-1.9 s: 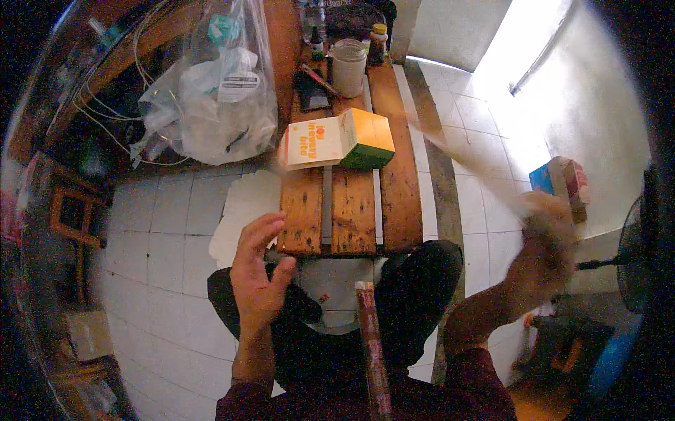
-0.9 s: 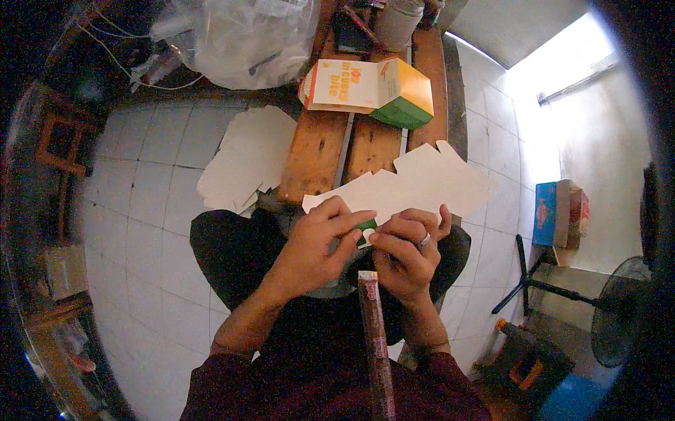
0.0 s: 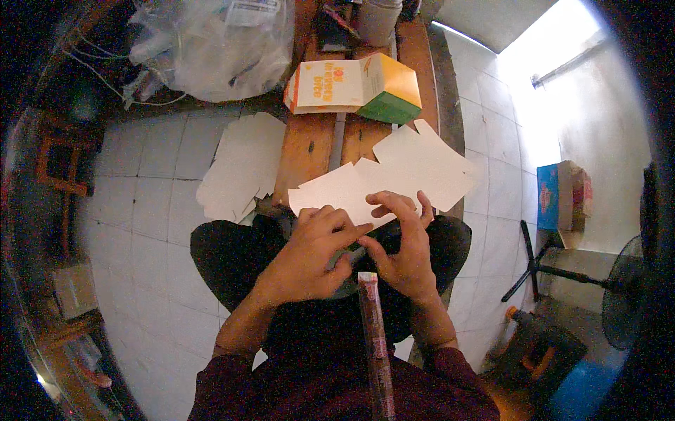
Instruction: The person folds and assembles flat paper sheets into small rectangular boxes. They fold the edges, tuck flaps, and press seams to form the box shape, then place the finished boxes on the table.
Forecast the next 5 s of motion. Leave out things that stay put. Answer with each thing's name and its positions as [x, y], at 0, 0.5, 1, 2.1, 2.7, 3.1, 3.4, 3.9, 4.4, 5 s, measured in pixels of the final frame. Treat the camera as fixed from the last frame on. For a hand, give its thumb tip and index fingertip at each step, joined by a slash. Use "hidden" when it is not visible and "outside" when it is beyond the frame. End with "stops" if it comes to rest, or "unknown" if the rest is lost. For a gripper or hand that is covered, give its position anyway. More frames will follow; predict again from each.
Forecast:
orange, green and white printed box sheet: [390, 181] [215, 221] [287, 237] [307, 194] [299, 192] [295, 183] [301, 185] [296, 189] [285, 185] [239, 216]
left hand: [343, 256]/[367, 227] [179, 287]/[168, 272] [269, 217]/[279, 209] [321, 224]/[318, 216] [327, 225]/[320, 222] [324, 225]/[319, 219] [330, 227]/[327, 219] [331, 229]/[325, 222] [315, 220]/[305, 206] [158, 229]/[178, 214]
right hand: [361, 238]/[375, 198] [313, 212]/[338, 181] [324, 253]/[327, 234] [338, 226]/[346, 226] [340, 225]/[347, 222] [339, 225]/[347, 223] [343, 226]/[351, 224] [341, 228]/[348, 223] [309, 249]/[313, 212] [292, 253]/[298, 162]

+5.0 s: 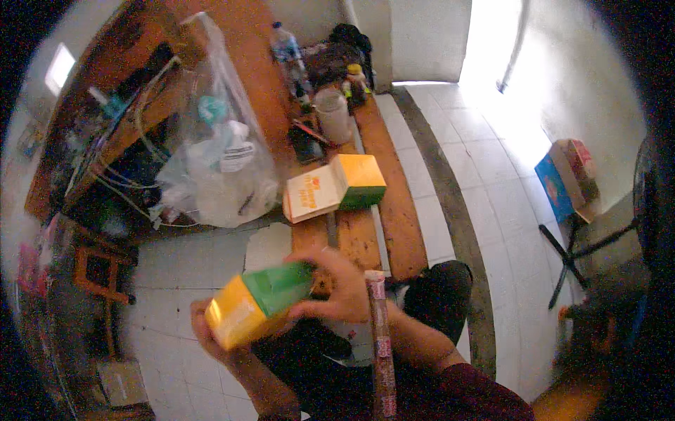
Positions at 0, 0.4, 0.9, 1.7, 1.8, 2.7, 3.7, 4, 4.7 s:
orange, green and white printed box sheet: [258, 303] [336, 230] [344, 250] [295, 316] [289, 322] [286, 326] [263, 293] [256, 294] [265, 294]
left hand: [203, 317]/[217, 308] [318, 298]/[309, 290] [371, 321]/[367, 312] [300, 322]/[302, 310] [306, 330]/[300, 318] [335, 331]/[325, 320] [271, 322]/[268, 317] [260, 320]/[260, 317] [263, 322]/[262, 317]
right hand: [294, 320]/[287, 261] [347, 277]/[333, 254] [372, 293]/[384, 271] [345, 335]/[332, 328] [345, 334]/[336, 325] [341, 317]/[348, 316] [369, 417]/[357, 413] [376, 415]/[373, 412] [397, 415]/[387, 409]

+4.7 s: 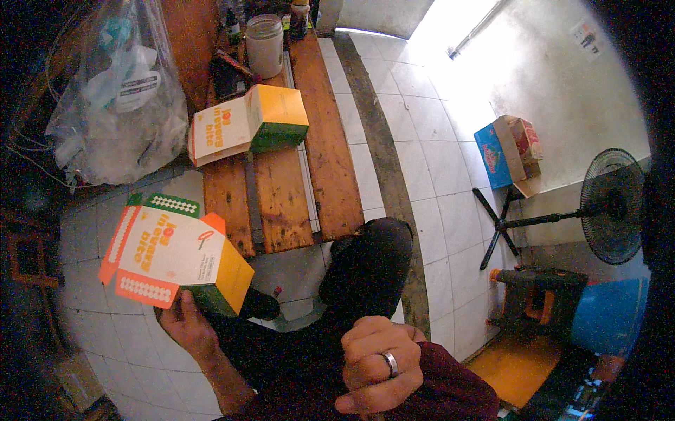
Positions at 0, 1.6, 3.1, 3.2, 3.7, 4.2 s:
long brown and pink snack stick packet: hidden [302, 390] [265, 263] [265, 262] [256, 266] hidden
right hand: [344, 405]/[331, 401] [279, 375]/[273, 365] [267, 269]/[264, 261] [267, 270]/[266, 263] [261, 282]/[267, 282] [253, 303]/[254, 298]

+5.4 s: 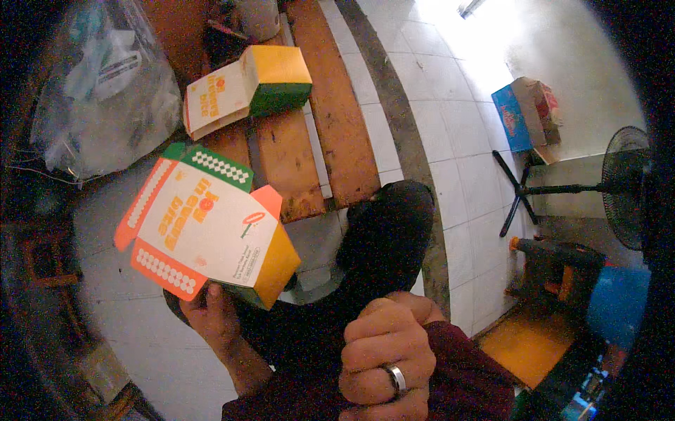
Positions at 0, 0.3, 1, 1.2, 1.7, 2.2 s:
left hand: [212, 282]/[200, 264] [214, 275]/[199, 259] [211, 274]/[196, 260] [210, 274]/[197, 262] [199, 275]/[192, 265] [196, 277]/[191, 262]
right hand: outside/[348, 412] [342, 393]/[357, 385] [329, 393]/[312, 388] [325, 377]/[313, 364] [304, 250]/[350, 294] [338, 296]/[369, 291]

